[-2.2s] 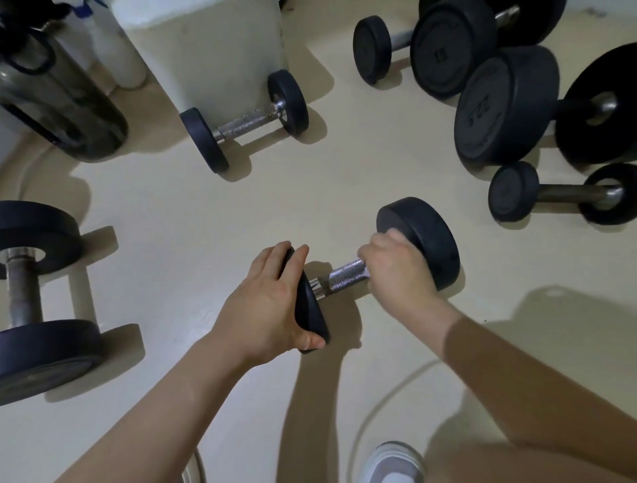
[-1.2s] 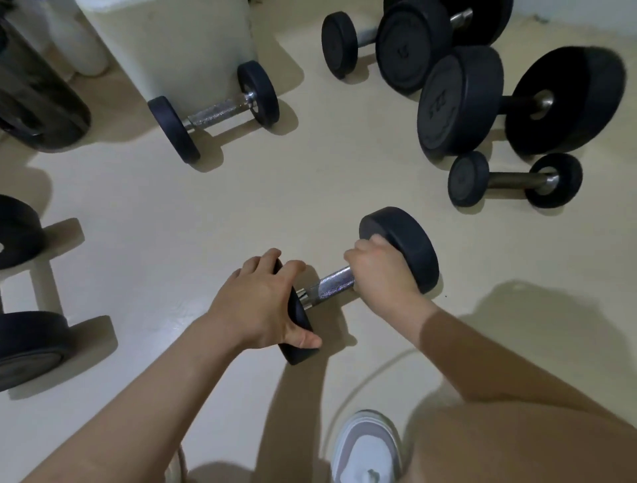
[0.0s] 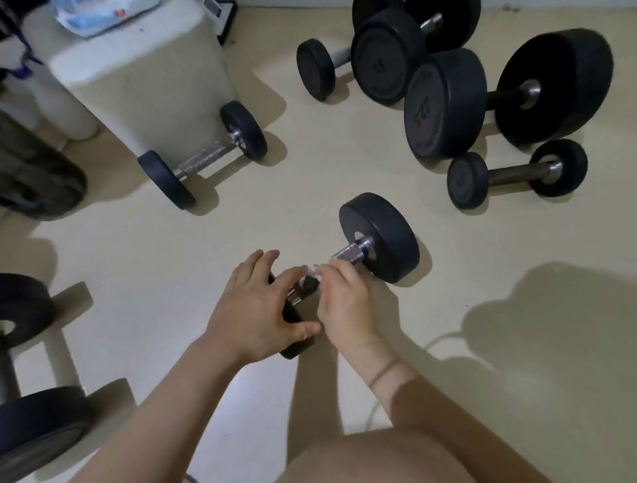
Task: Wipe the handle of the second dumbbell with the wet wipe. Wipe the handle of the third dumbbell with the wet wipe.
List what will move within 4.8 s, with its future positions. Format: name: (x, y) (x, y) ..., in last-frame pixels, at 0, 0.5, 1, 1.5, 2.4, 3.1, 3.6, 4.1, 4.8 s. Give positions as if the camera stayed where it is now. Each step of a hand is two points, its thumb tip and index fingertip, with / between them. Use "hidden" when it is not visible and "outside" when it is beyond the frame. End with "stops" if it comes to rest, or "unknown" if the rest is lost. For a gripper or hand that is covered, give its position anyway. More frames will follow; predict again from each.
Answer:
white wet wipe: (315, 273) (333, 246) (300, 207) (273, 152) (143, 140) (173, 84) (157, 52) (188, 71) (185, 127)
medium black dumbbell: (330, 271) (316, 261) (320, 264) stops
left hand: (317, 326)/(304, 267) (298, 292)/(288, 245) (306, 207)/(307, 222) (226, 155)/(247, 151) (141, 117)/(127, 143) (156, 70)/(144, 95) (141, 60)/(118, 42) (172, 58)/(185, 68) (168, 134)/(164, 141)
right hand: (326, 282)/(317, 273) (341, 254)/(330, 248) (305, 209)/(300, 183) (302, 159)/(288, 121) (179, 65)/(173, 73) (175, 70)/(171, 72) (192, 63)/(175, 32) (197, 81)/(183, 61) (187, 117)/(193, 123)

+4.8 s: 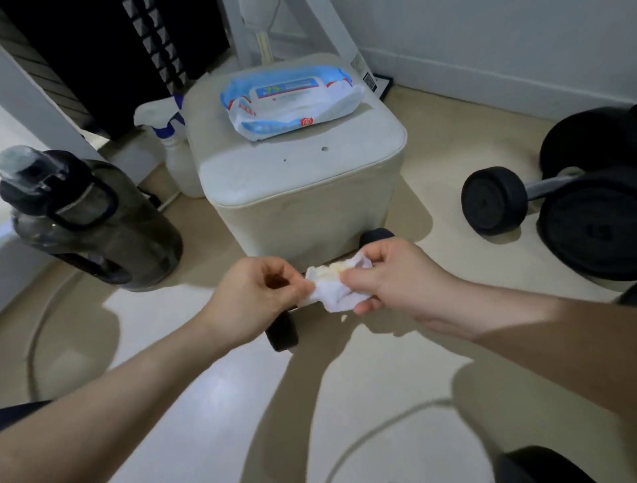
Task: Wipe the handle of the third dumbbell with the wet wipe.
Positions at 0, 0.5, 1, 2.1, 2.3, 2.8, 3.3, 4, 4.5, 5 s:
white wet wipe: (334, 284) (371, 311) (388, 312) (354, 343) (373, 343) (393, 314) (364, 368) (400, 345) (369, 379) (378, 322)
small black dumbbell: (328, 291) (337, 295) (376, 336) (373, 333) (374, 339) (379, 354) (393, 354) (393, 364) (384, 350) (362, 334)
left hand: (308, 285)/(299, 289) (258, 320)/(281, 306) (353, 415)/(375, 381) (352, 401)/(360, 400) (334, 417)/(355, 405) (347, 435)/(367, 428) (358, 472)/(379, 461) outside/(382, 480) (332, 442)/(358, 439) (320, 427)/(326, 377)
right hand: (344, 276)/(346, 281) (372, 316)/(372, 302) (386, 319)/(388, 304) (376, 349)/(367, 345) (387, 341)/(376, 354) (402, 333)/(398, 343) (383, 369)/(386, 388) (408, 346)/(392, 347) (363, 359)/(352, 370) (372, 300)/(366, 302)

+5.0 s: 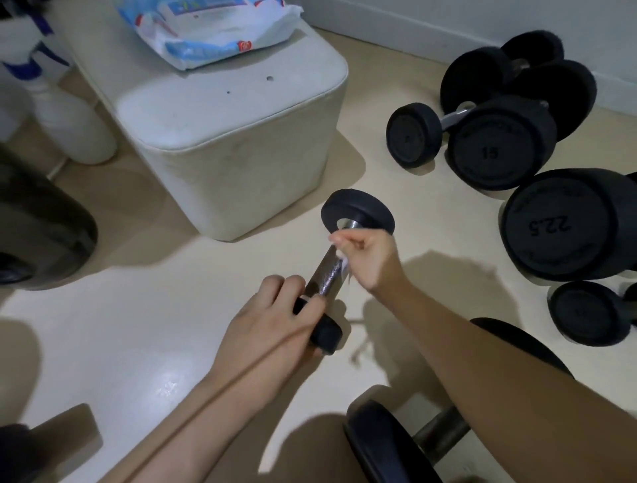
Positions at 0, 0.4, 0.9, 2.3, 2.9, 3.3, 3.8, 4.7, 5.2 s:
white wet wipe: (341, 257) (337, 256) (306, 305) (254, 318) (240, 286) (186, 321) (168, 318) (159, 294) (136, 323)
small black dumbbell: (329, 271) (335, 278) (308, 281) (259, 289) (243, 311) (188, 320) (176, 322) (153, 332) (131, 335)
left hand: (313, 358)/(309, 314) (355, 353)/(336, 324) (294, 379)/(297, 332) (250, 391)/(260, 331) (236, 426)/(232, 374) (179, 405)/(187, 381) (179, 416)/(112, 356) (109, 466)/(146, 373) (68, 458)/(109, 402)
right hand: (333, 239)/(327, 242) (326, 246)/(319, 248) (297, 318)/(289, 316) (249, 335)/(240, 334) (231, 304)/(224, 302) (171, 337)/(167, 342) (173, 317)/(176, 333) (145, 293)/(135, 306) (119, 335)/(114, 347)

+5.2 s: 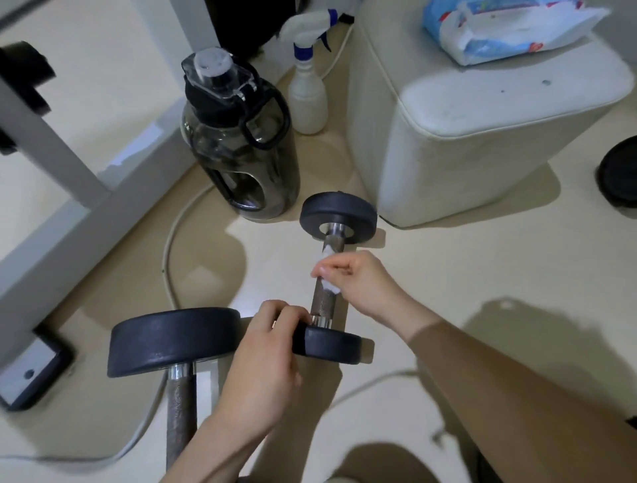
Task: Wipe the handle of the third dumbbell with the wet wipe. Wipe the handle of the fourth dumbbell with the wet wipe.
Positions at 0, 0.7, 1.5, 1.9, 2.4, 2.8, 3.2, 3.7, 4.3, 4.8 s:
white wet wipe: (327, 271) (526, 236) outside outside outside outside outside outside outside outside
medium black dumbbell: (525, 471) (525, 471) outside (564, 325) (538, 306) stops
left hand: (283, 351)/(310, 324) (543, 218)/(522, 211) outside (549, 343)/(529, 313) outside unknown
right hand: (315, 275)/(308, 283) (556, 206)/(509, 169) outside outside outside outside outside outside outside outside

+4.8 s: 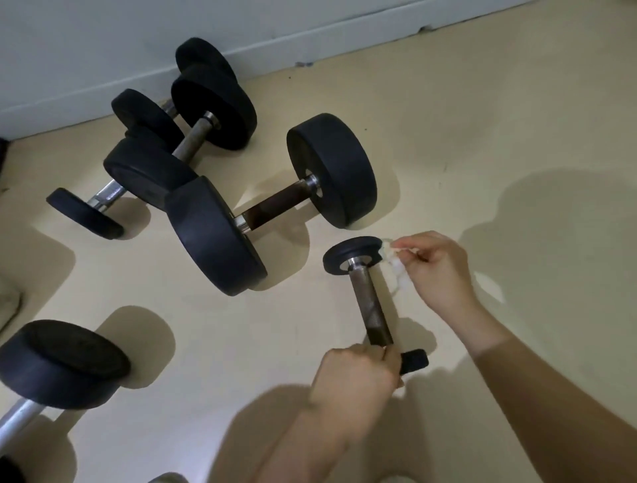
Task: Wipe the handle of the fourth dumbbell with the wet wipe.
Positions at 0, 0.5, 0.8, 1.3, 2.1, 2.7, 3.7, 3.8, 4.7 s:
white wet wipe: (392, 259) (369, 339) (368, 325) (376, 322) (380, 273) (379, 290) (409, 318) (426, 300) (467, 327)
smallest black dumbbell with thin plates: (369, 304) (363, 306) (367, 304) (377, 302) (384, 309) (385, 309) (415, 332) (418, 335) (465, 365)
left hand: (388, 416)/(376, 387) (383, 396)/(381, 358) (378, 381)/(393, 355) (376, 387)/(406, 352) (395, 375)/(393, 344) (358, 379)/(401, 356) (414, 407)/(418, 375) (414, 405)/(422, 379) (451, 430)/(461, 408)
right hand: (401, 255)/(388, 250) (373, 339)/(366, 341) (373, 327)/(366, 328) (378, 314)/(374, 314) (383, 277)/(376, 273) (385, 284)/(375, 283) (411, 311)/(408, 323) (420, 304)/(417, 318) (466, 327)/(457, 330)

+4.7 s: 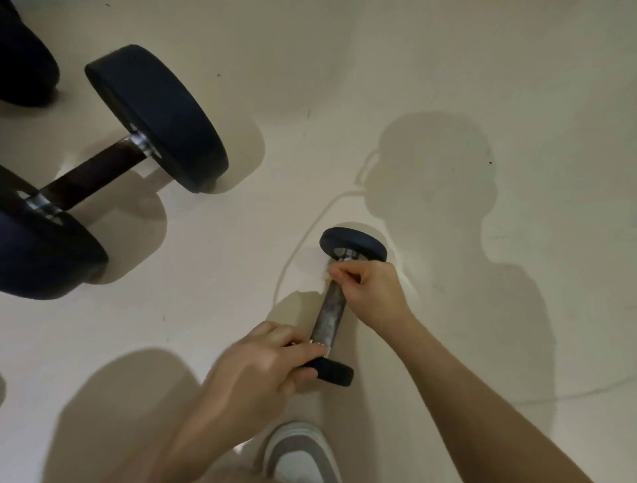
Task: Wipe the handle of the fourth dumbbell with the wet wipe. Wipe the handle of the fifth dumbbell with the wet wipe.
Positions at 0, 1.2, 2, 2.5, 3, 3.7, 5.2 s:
white wet wipe: (332, 271) (386, 302) (329, 292) (314, 271) (258, 304) (245, 298) outside
smallest black dumbbell with thin plates: (332, 307) (392, 331) (338, 311) (313, 300) (283, 283) (272, 276) (103, 348)
left hand: (316, 372)/(327, 348) (401, 399)/(392, 381) (316, 344)/(311, 354) (279, 341)/(274, 337) (263, 345)/(241, 319) (244, 334)/(238, 315) outside
right hand: (331, 271)/(325, 276) (390, 302)/(384, 295) (337, 279)/(336, 288) (307, 274)/(318, 290) (258, 296)/(263, 306) (255, 302)/(254, 316) outside

